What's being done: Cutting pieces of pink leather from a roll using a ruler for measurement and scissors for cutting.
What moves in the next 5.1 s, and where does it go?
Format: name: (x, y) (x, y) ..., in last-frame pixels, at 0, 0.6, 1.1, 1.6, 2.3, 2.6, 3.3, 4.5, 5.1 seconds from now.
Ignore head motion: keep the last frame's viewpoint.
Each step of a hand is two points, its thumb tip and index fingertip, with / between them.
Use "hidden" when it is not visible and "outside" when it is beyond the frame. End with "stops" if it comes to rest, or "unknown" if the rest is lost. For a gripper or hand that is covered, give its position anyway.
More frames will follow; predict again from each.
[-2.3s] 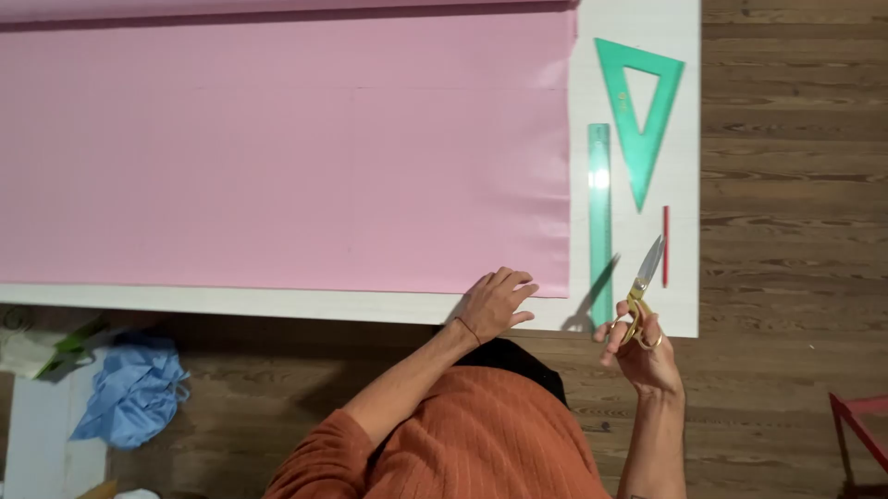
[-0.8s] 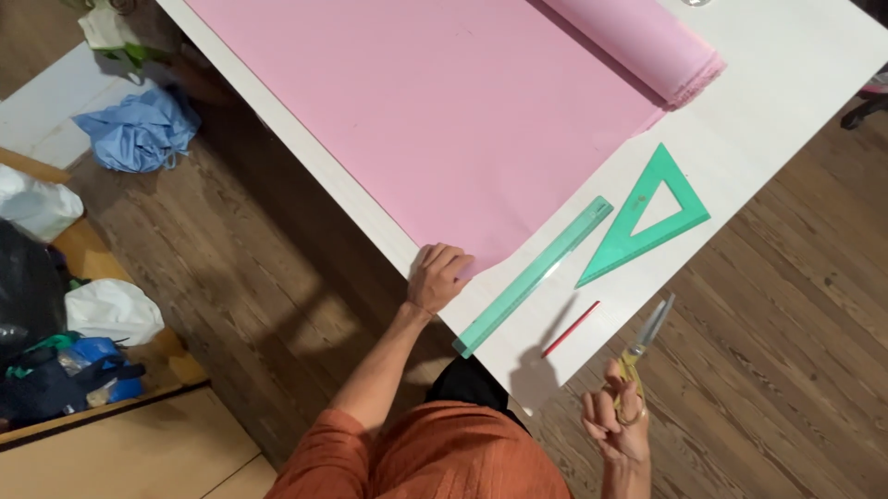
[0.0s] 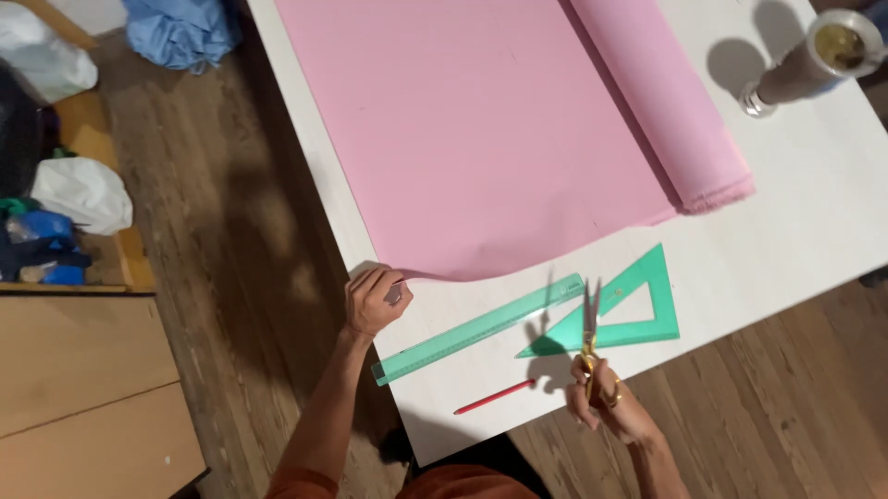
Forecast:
gold-handled scissors: (588, 347) (626, 271) (637, 249) (632, 250) (623, 251) (622, 251) (623, 233) (615, 212) (612, 198)
pink leather sheet with roll: (472, 118) (501, 128) (517, 147) (533, 152) (531, 160) (532, 162) (531, 162) (522, 143) (522, 143)
left hand: (402, 273)/(400, 272) (405, 298)/(412, 295) (611, 237)/(610, 224) stops
right hand: (613, 357)/(586, 377) (641, 263)/(628, 301) (657, 245)/(642, 283) (653, 250)/(629, 287) (645, 257)/(622, 288) (640, 261)/(624, 292) (639, 237)/(616, 274) (628, 211)/(606, 243) (621, 199)/(608, 233)

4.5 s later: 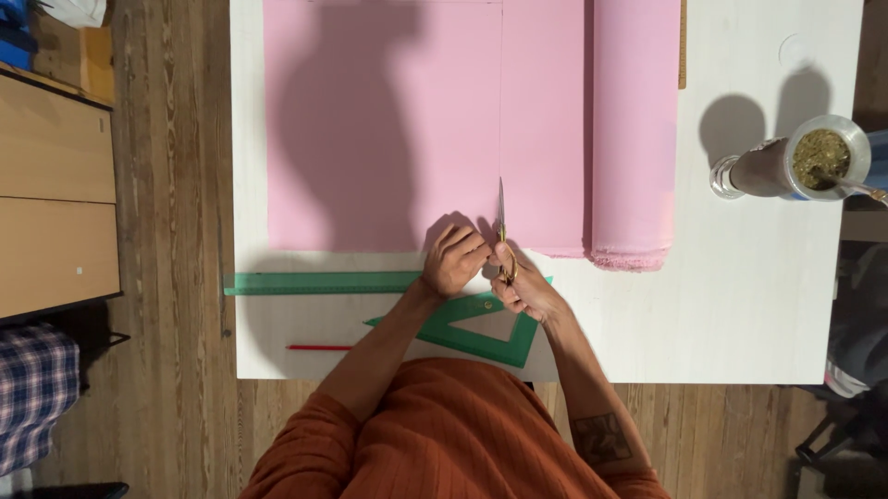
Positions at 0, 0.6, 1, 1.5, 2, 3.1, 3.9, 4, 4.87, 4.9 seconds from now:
gold-handled scissors: (502, 234) (503, 219) (504, 204) (503, 185) (504, 163) (505, 111) (505, 70) (506, 67) (508, 24) (508, 23)
pink leather sheet with roll: (437, 122) (436, 122) (435, 122) (436, 118) (436, 115) (436, 106) (437, 96) (436, 96) (439, 86) (439, 85)
right hand: (505, 240)/(487, 259) (504, 225)/(488, 251) (505, 211)/(486, 236) (508, 191)/(490, 216) (508, 170)/(490, 198) (507, 116)/(500, 149) (505, 73)/(502, 110) (506, 68)/(503, 105) (509, 22)/(504, 64) (509, 20)/(504, 63)

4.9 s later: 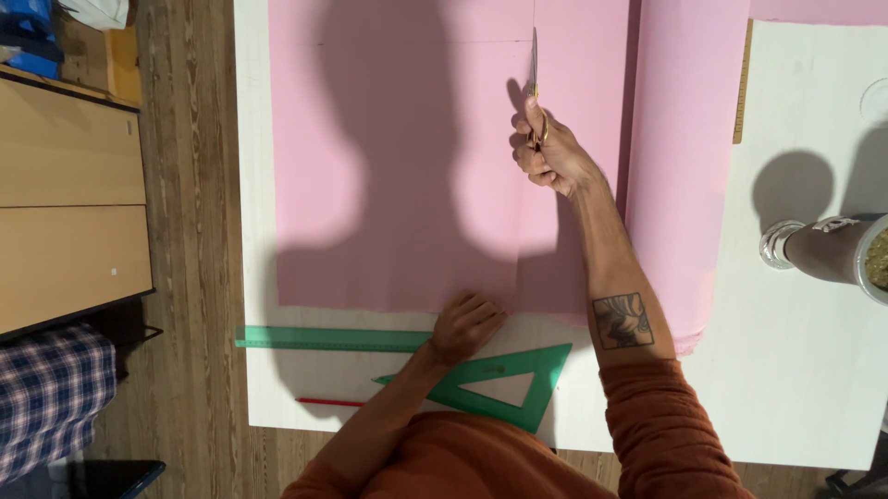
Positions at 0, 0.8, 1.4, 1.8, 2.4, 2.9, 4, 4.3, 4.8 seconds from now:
gold-handled scissors: (534, 91) (536, 54) (538, 25) (538, 5) outside outside outside outside outside
pink leather sheet with roll: (455, 150) (453, 135) (454, 131) (455, 127) (454, 123) (454, 119) (454, 112) stops
right hand: (535, 93)/(529, 130) (535, 54)/(531, 96) (538, 27)/(530, 70) (540, 5)/(533, 51) outside/(533, 22) outside outside outside outside

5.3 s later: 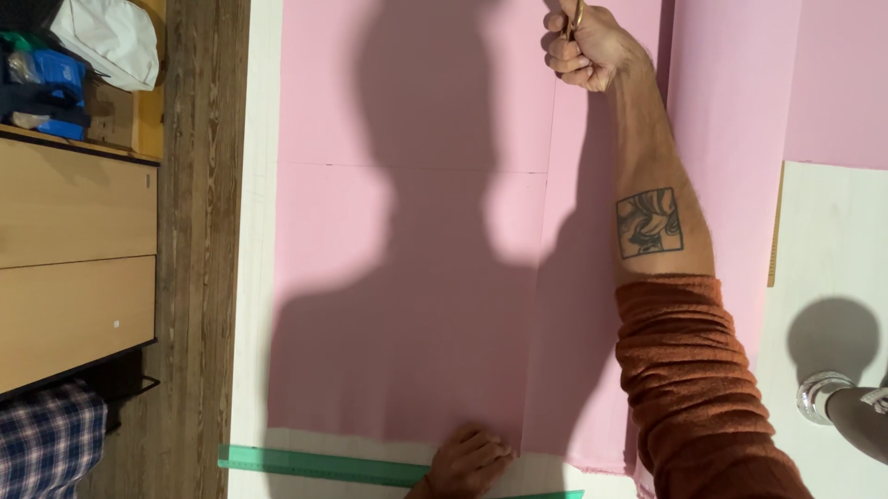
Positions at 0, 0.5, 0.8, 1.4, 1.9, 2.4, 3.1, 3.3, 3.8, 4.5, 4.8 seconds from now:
gold-handled scissors: (574, 14) (573, 2) outside (553, 321) outside outside outside (104, 440) (146, 240) (332, 17) outside
pink leather sheet with roll: (468, 216) (466, 219) (468, 216) (472, 145) (456, 137) (521, 163) stops
left hand: (512, 459)/(509, 456) (515, 461)/(506, 461) (516, 461)/(508, 463) (477, 428)/(472, 419) (377, 454)/(377, 440) outside outside (72, 493)/(83, 471) (81, 224)/(89, 209) (468, 80)/(501, 68) (510, 74)/(554, 54)
right hand: outside/(565, 28) outside/(568, 9) outside/(572, 4) (596, 326)/(533, 348) outside outside outside (90, 456)/(98, 456) (99, 252)/(119, 234) (264, 12)/(307, 61) outside

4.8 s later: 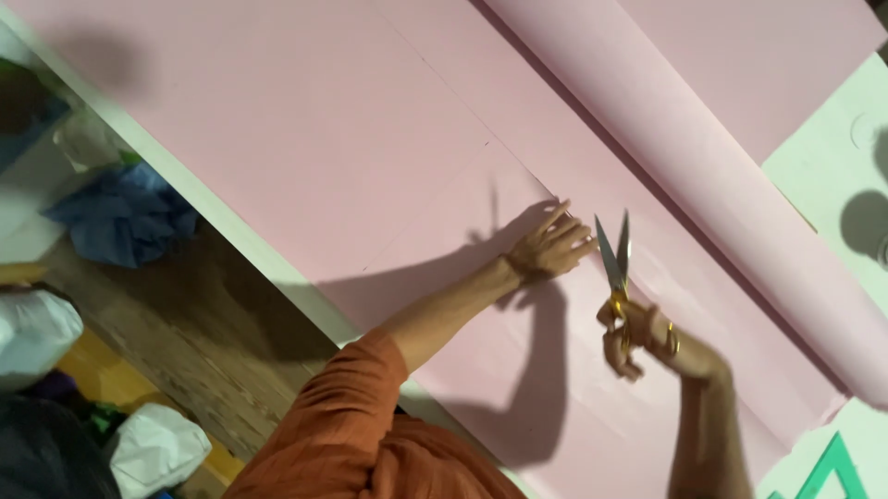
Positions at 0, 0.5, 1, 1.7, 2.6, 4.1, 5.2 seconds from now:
gold-handled scissors: (619, 292) (576, 205) (561, 195) (549, 187) (540, 176) (503, 130) (486, 115)
pink leather sheet with roll: (451, 194) (419, 174) (406, 188) (416, 196) stops
left hand: (577, 265)/(598, 236) (589, 305)/(605, 246) (623, 319)/(650, 270) (616, 321)/(651, 273) (613, 315)/(648, 271) (616, 319)/(649, 272) (620, 308)/(649, 277)
right hand: (670, 306)/(613, 329) (597, 209)/(623, 245) (577, 216)/(570, 229) (563, 208)/(566, 226) (557, 195)/(558, 215) (531, 151)/(489, 146) (497, 128)/(504, 148)

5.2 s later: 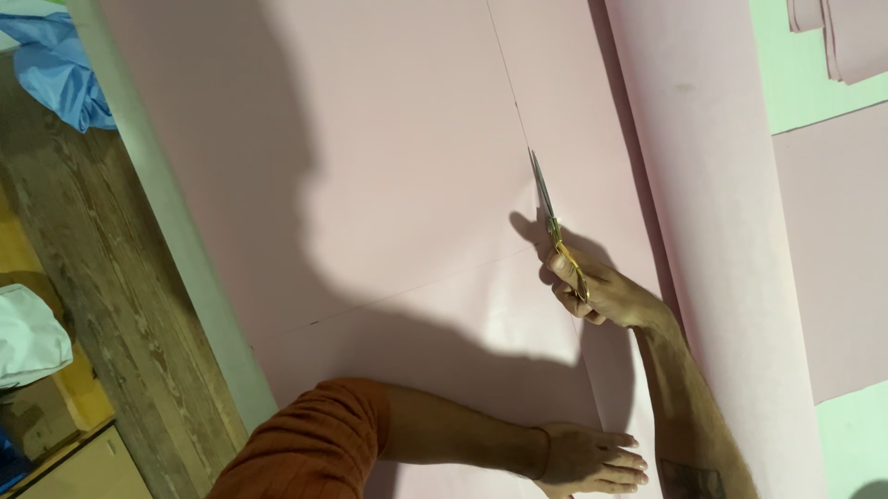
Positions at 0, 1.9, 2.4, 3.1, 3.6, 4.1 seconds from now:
gold-handled scissors: (552, 226) (531, 161) (533, 149) (536, 165) (531, 154) (528, 136)
right hand: (561, 259)/(551, 270) (536, 184)/(536, 208) (541, 166)/(509, 181) (544, 176)/(526, 211) (541, 179)/(530, 213) (536, 160)/(527, 198)

